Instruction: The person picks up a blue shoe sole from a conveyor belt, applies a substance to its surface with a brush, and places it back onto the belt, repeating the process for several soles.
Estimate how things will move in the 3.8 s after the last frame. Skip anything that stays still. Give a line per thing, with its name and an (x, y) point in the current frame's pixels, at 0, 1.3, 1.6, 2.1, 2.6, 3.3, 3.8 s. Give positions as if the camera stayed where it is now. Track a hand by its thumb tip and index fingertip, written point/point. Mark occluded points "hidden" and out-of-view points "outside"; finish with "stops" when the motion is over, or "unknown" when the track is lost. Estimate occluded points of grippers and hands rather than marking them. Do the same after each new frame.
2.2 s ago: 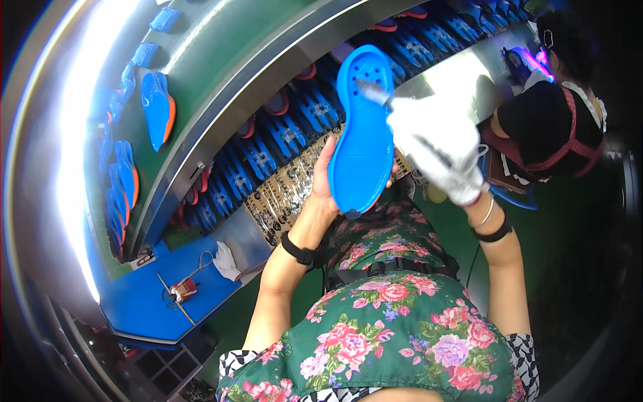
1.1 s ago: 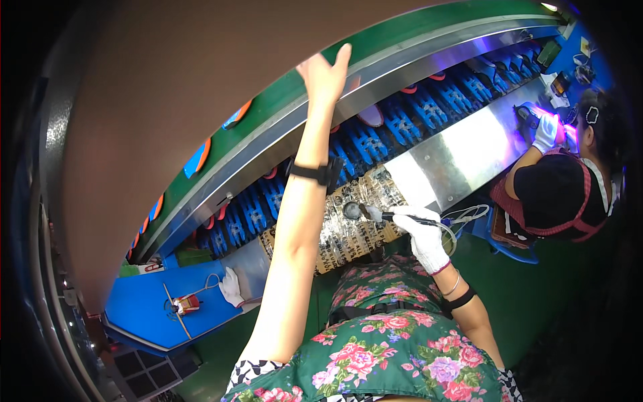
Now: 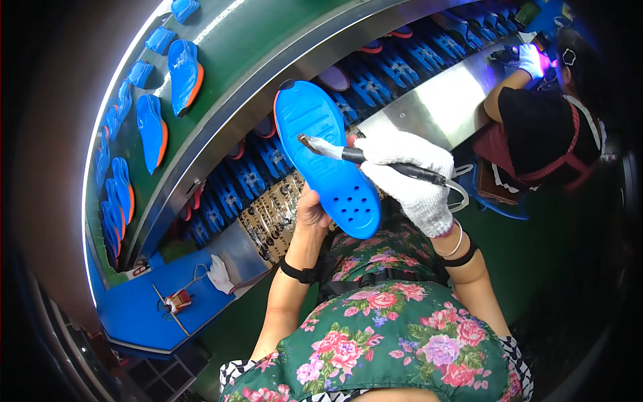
glue brush with black handle: (362, 158) (343, 183) (340, 191) (353, 189) (364, 208) (365, 208) (349, 224)
blue shoe sole with orange edge: (327, 161) (323, 166) (322, 157) (310, 154) (304, 151) (313, 148) (345, 157)
left hand: (315, 192)/(328, 140) (289, 177)/(319, 155) (283, 166)/(326, 141) (266, 166)/(340, 145) (259, 162)/(322, 131) (266, 141)/(337, 133) (299, 132)/(357, 144)
right hand: (369, 171)/(371, 160) (356, 202)/(349, 188) (357, 209)/(350, 200) (361, 214)/(357, 202) (367, 218)/(364, 208) (368, 226)/(364, 218) (367, 245)/(354, 239)

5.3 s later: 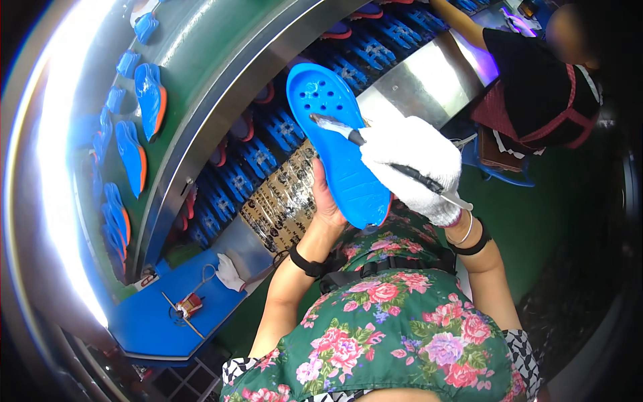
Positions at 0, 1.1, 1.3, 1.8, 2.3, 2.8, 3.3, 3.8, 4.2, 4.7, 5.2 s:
glue brush with black handle: (364, 141) (343, 159) (356, 142) (361, 187) (361, 183) (383, 182) (364, 192) (361, 217) (377, 199) (394, 85) (363, 215)
blue shoe sole with orange edge: (339, 146) (316, 116) (308, 118) (309, 115) (312, 119) (327, 113) (348, 123) (363, 126) (359, 115) (359, 132) (320, 109)
left hand: (304, 160)/(352, 138) (300, 141)/(347, 112) (291, 136)/(339, 104) (283, 136)/(337, 98) (282, 132)/(341, 102) (286, 129)/(346, 104) (300, 131)/(365, 111) (312, 134)/(371, 125) (313, 124)/(372, 118) (317, 133)/(372, 134) (278, 126)/(343, 106)
right hand: (379, 167)/(375, 154) (360, 173)/(356, 162) (364, 170)/(361, 156) (366, 194)/(362, 186) (374, 205)/(371, 194) (382, 196)/(380, 189) (378, 213)/(371, 207) (381, 228)/(373, 221) (380, 207)/(378, 199) (405, 120)/(394, 108) (365, 215)/(364, 207)

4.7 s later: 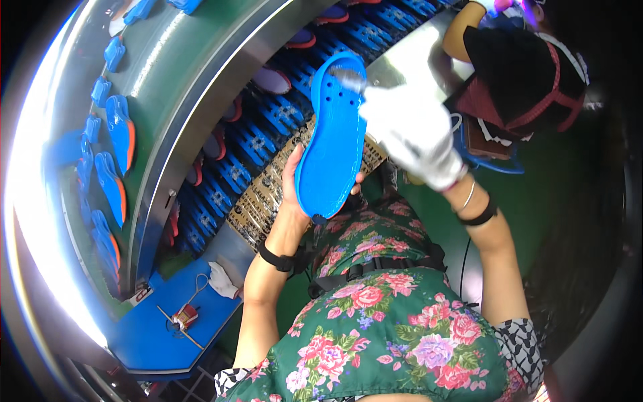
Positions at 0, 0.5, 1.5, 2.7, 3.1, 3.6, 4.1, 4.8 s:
glue brush with black handle: (367, 90) (342, 228) (377, 133) (375, 156) (373, 154) (340, 155) (301, 170) (306, 197)
blue shoe sole with orange edge: (334, 139) (291, 119) (148, 106) (125, 94) stops
blue shoe sole with orange edge: hidden hidden hidden (176, 54) (248, 142) (312, 155) (318, 163) (298, 148)
left hand: (291, 142)/(348, 138) (250, 140)/(316, 112) (114, 159)/(160, 79) (174, 103)/(171, 112) (260, 164)/(248, 135) (251, 156)/(293, 121) (263, 171)/(313, 132) (254, 166)/(306, 135)
right hand: (380, 127)/(368, 116) (344, 228)/(342, 221) (393, 133)/(392, 124) (381, 157)/(375, 146) (384, 154)/(371, 141) (360, 177)/(351, 163) (340, 195)/(324, 175) (333, 213)/(316, 205)

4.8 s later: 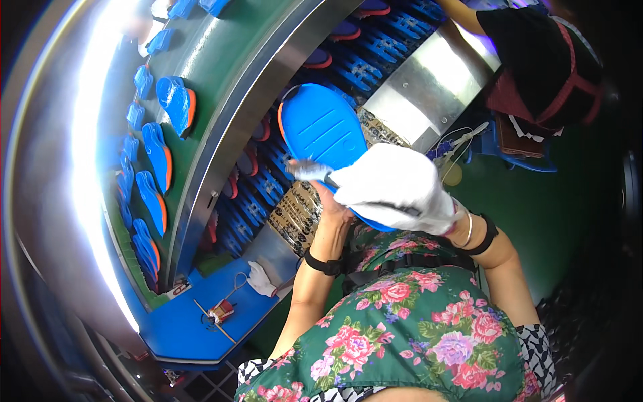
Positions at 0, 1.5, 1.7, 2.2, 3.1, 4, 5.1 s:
glue brush with black handle: (337, 181) (355, 195) (376, 185) (366, 198) (410, 131) (391, 116) (371, 145)
blue shoe sole with orange edge: (334, 151) (304, 142) (305, 141) (330, 133) (370, 147) (367, 138) (340, 107)
left hand: (294, 166)/(341, 139) (259, 162)/(323, 133) (259, 157)/(318, 123) (269, 126)/(349, 112) (350, 137)/(370, 129) (337, 149)/(378, 131) (323, 130)/(375, 102)
right hand: (361, 196)/(344, 186) (375, 205)/(372, 201) (379, 198)/(377, 185) (379, 217)/(366, 212) (407, 141)/(401, 129) (408, 144)/(398, 126) (389, 166)/(385, 150)

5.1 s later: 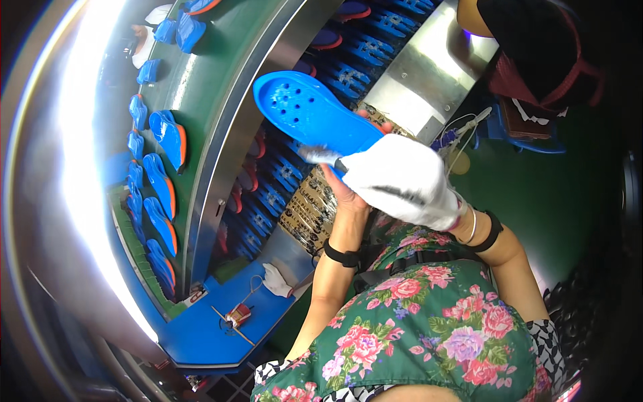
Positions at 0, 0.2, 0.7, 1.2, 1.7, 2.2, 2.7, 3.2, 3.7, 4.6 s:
glue brush with black handle: (347, 168) (354, 144) (359, 188) (371, 171) (373, 205) (376, 204) (378, 193) (355, 139) (395, 131) (390, 142)
blue shoe sole with orange edge: (321, 123) (310, 125) (311, 124) (316, 115) (337, 113) (361, 119) (335, 106) (332, 129) (188, 131) hidden
left hand: (306, 149)/(357, 111) (290, 143)/(335, 100) (287, 146)/(338, 102) (283, 136)/(352, 99) (296, 127)/(359, 100) (320, 129)/(374, 115) (304, 118)/(359, 100) (301, 142)/(352, 123) (158, 157)/(193, 98) (170, 70)/(189, 66)
right hand: (366, 186)/(360, 173) (371, 169)/(363, 157) (378, 201)/(368, 195) (386, 188)/(378, 180) (392, 217)/(386, 212) (402, 218)/(389, 216) (384, 204)/(382, 194) (372, 158)/(359, 152) (403, 137)/(399, 125) (392, 145)/(387, 137)

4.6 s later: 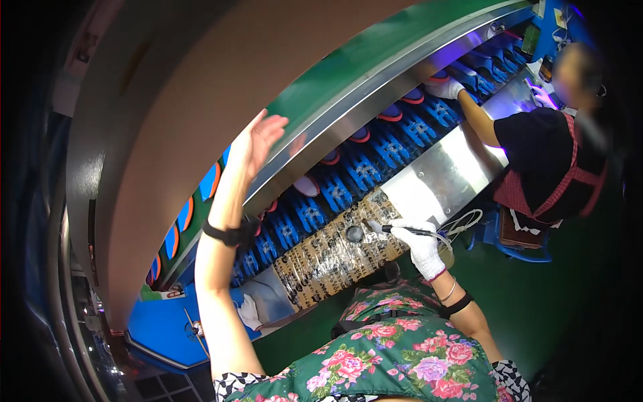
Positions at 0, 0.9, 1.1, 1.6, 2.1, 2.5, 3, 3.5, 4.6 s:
glue brush with black handle: (395, 229) (416, 221) (413, 223) (432, 224) (424, 219) (422, 224) (443, 212) (427, 206) (412, 216)
small blue heel piece: hidden (275, 93) (286, 76) (334, 41) (333, 45) (361, 24) (388, 6) (395, 15) hidden
left hand: (258, 108)/(268, 109) (300, 102)/(283, 103) (309, 72)/(293, 74) (358, 36)/(331, 13) (339, 54)/(324, 31) (374, 37)/(366, 13) (403, 16)/(383, 4) (377, 32)/(356, 11) (276, 63)/(277, 65)
right hand: (396, 232)/(394, 224) (415, 223)/(412, 216) (412, 225)/(409, 219) (433, 227)/(430, 222) (426, 221)/(423, 217) (422, 226)/(418, 221) (441, 215)/(439, 209) (428, 210)/(424, 205) (413, 218)/(409, 211)

